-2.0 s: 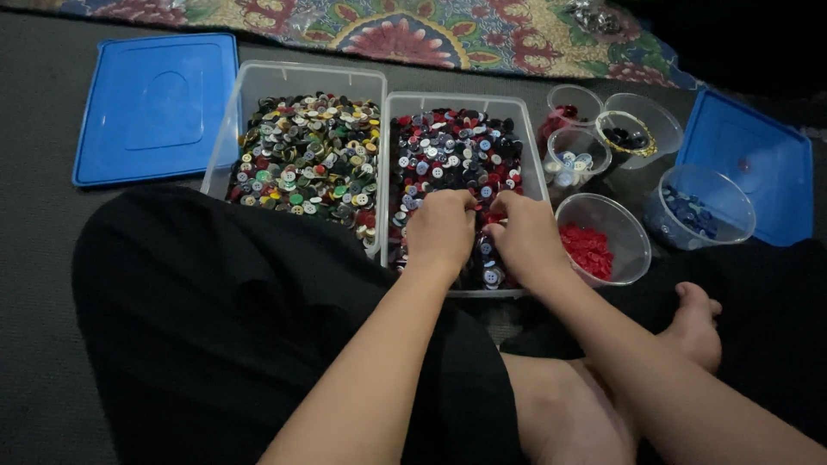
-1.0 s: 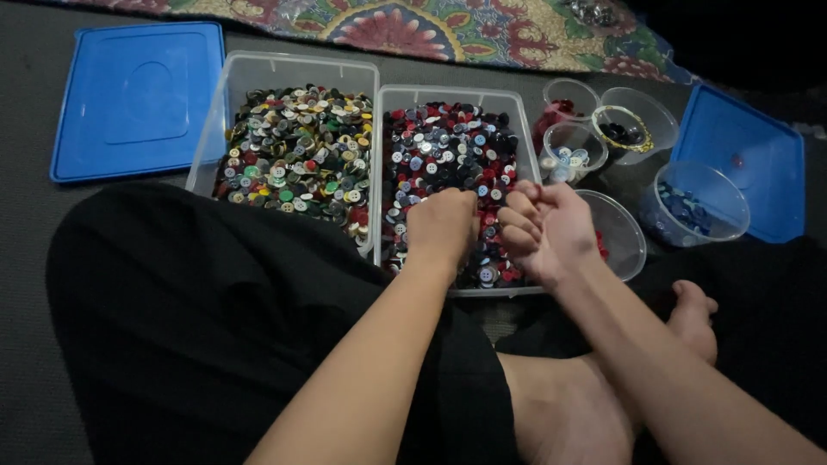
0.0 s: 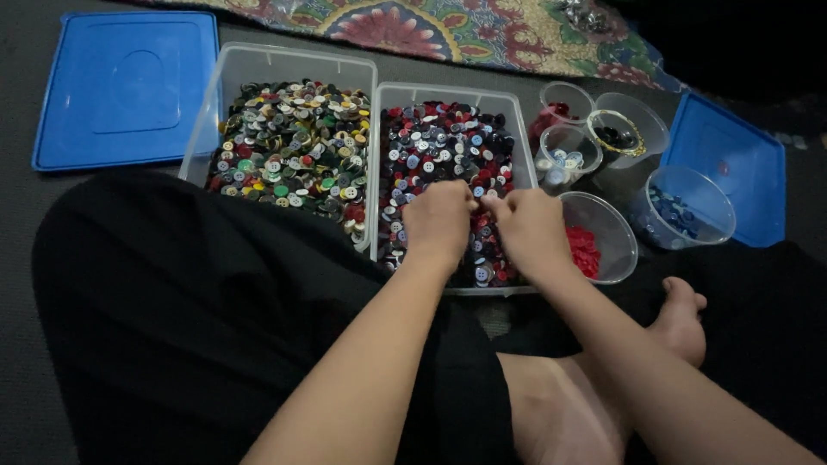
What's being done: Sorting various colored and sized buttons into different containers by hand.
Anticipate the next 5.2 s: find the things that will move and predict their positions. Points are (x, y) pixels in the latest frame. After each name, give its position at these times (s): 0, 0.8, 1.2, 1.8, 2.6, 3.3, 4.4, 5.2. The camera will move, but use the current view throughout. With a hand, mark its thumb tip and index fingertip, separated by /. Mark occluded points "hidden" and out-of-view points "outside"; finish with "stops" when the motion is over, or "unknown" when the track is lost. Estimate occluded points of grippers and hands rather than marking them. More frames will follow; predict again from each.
left hand: (469, 207)/(465, 208) (430, 164)/(433, 170) (462, 197)/(457, 203) (460, 223)/(464, 235) (396, 193)/(398, 193) (389, 201)/(396, 216) (374, 153)/(376, 172) (395, 194)/(396, 194)
right hand: (487, 198)/(496, 220) (494, 208)/(495, 226) (545, 152)/(553, 183) (516, 166)/(490, 187) (449, 216)/(451, 209) (520, 182)/(529, 201) (433, 203)/(429, 209) (426, 223)/(425, 213)

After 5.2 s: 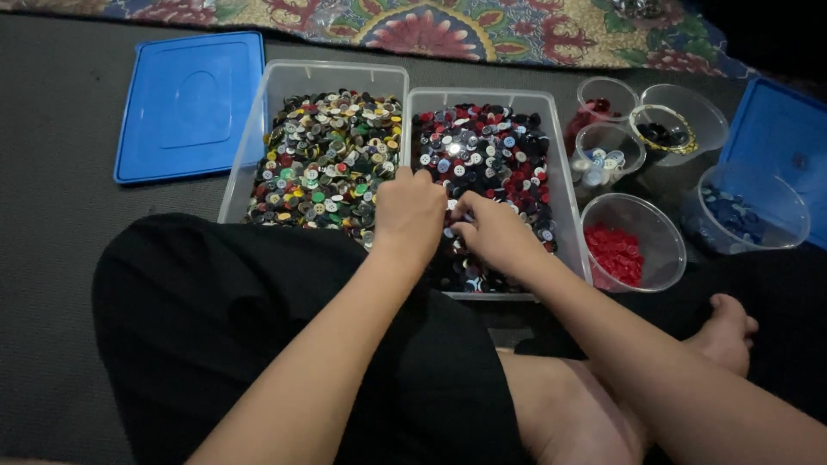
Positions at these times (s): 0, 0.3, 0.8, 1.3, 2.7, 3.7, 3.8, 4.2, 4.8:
left hand: (426, 201)/(426, 201) (425, 201)/(425, 206) (444, 205)/(437, 208) (457, 207)/(451, 205) (448, 188)/(454, 195) (475, 211)/(470, 204) (469, 211)/(467, 206) (493, 200)/(497, 201) (502, 196)/(497, 196)
right hand: (456, 231)/(456, 220) (466, 233)/(466, 223) (460, 226)/(456, 214) (469, 219)/(473, 218) (515, 184)/(524, 175) (523, 201)/(526, 196) (520, 200)/(520, 197) (507, 207)/(511, 201) (525, 168)/(513, 178)

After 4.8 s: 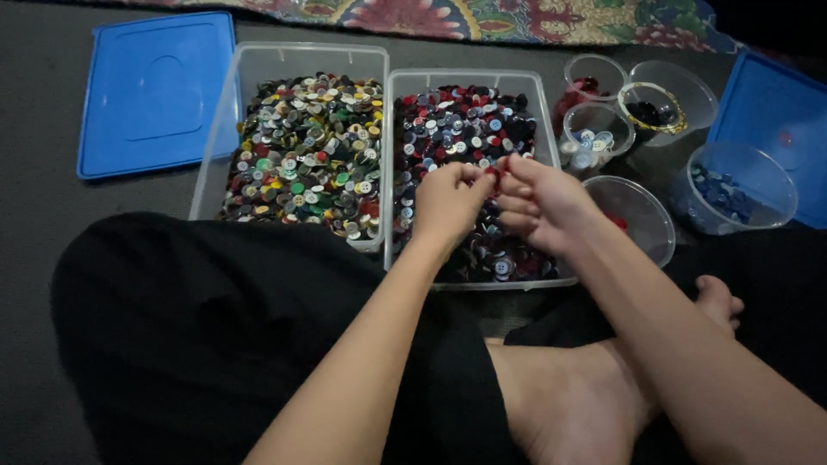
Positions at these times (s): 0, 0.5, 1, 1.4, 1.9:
left hand: (488, 183)/(483, 184) (557, 163)/(568, 182) (481, 167)/(502, 200) (455, 199)/(485, 206) (455, 199)/(465, 186)
right hand: (511, 155)/(498, 165) (563, 153)/(571, 173) (531, 175)/(551, 199) (510, 203)/(524, 227) (519, 190)/(505, 199)

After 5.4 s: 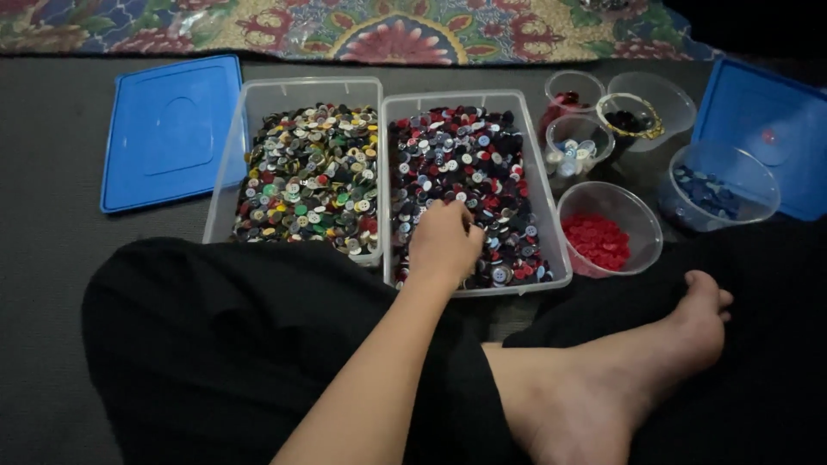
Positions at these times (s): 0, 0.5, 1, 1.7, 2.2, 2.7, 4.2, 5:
left hand: (470, 232)/(468, 231) (466, 227)/(471, 225) (496, 234)/(488, 220) (439, 243)/(444, 243) (490, 237)/(493, 232) (471, 254)/(469, 251) (467, 252)/(464, 257) (445, 215)/(452, 240)

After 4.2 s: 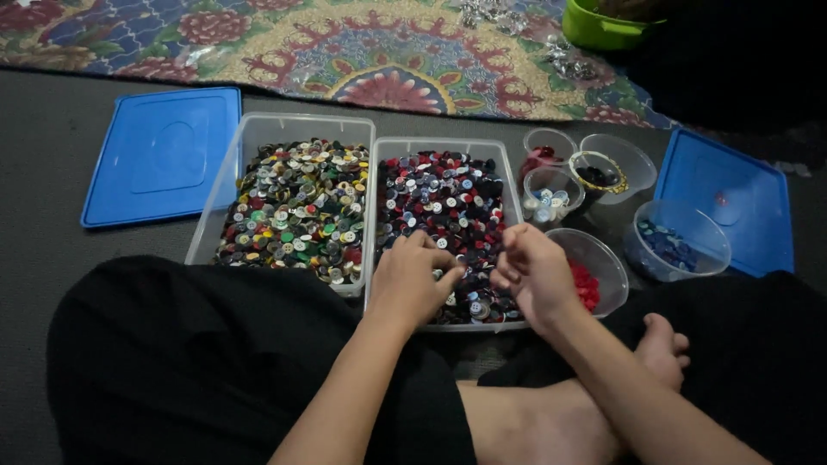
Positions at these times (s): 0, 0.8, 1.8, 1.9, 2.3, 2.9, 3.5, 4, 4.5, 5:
left hand: (456, 274)/(452, 278) (436, 237)/(441, 261) (438, 293)/(446, 296) (438, 294)/(444, 294) (423, 239)/(418, 249) (431, 263)/(437, 251) (429, 259)/(435, 256) (456, 237)/(457, 242) (437, 228)/(446, 245) (432, 245)/(421, 249)
right hand: (511, 241)/(507, 243) (453, 297)/(448, 285) (537, 215)/(535, 231) (521, 208)/(518, 221) (481, 239)/(479, 263) (468, 277)/(471, 273) (495, 215)/(507, 249) (469, 238)/(465, 236) (487, 232)/(485, 237) (526, 216)/(526, 230)

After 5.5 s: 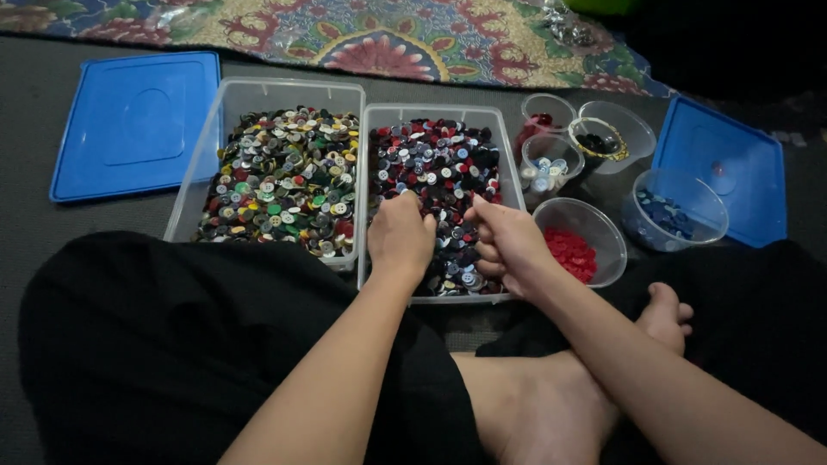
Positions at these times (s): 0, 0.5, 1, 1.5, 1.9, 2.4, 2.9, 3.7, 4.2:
left hand: (424, 219)/(415, 218) (428, 222)/(422, 216) (447, 220)/(446, 219) (420, 225)/(422, 218) (428, 217)/(422, 218) (424, 213)/(420, 217) (431, 214)/(429, 216) (399, 191)/(430, 180) (421, 215)/(425, 206)
right hand: (482, 196)/(471, 216) (477, 201)/(466, 219) (472, 199)/(460, 217) (454, 215)/(453, 207) (445, 207)/(444, 206) (461, 220)/(463, 237) (494, 207)/(501, 222) (478, 212)/(487, 217) (482, 216)/(485, 223)

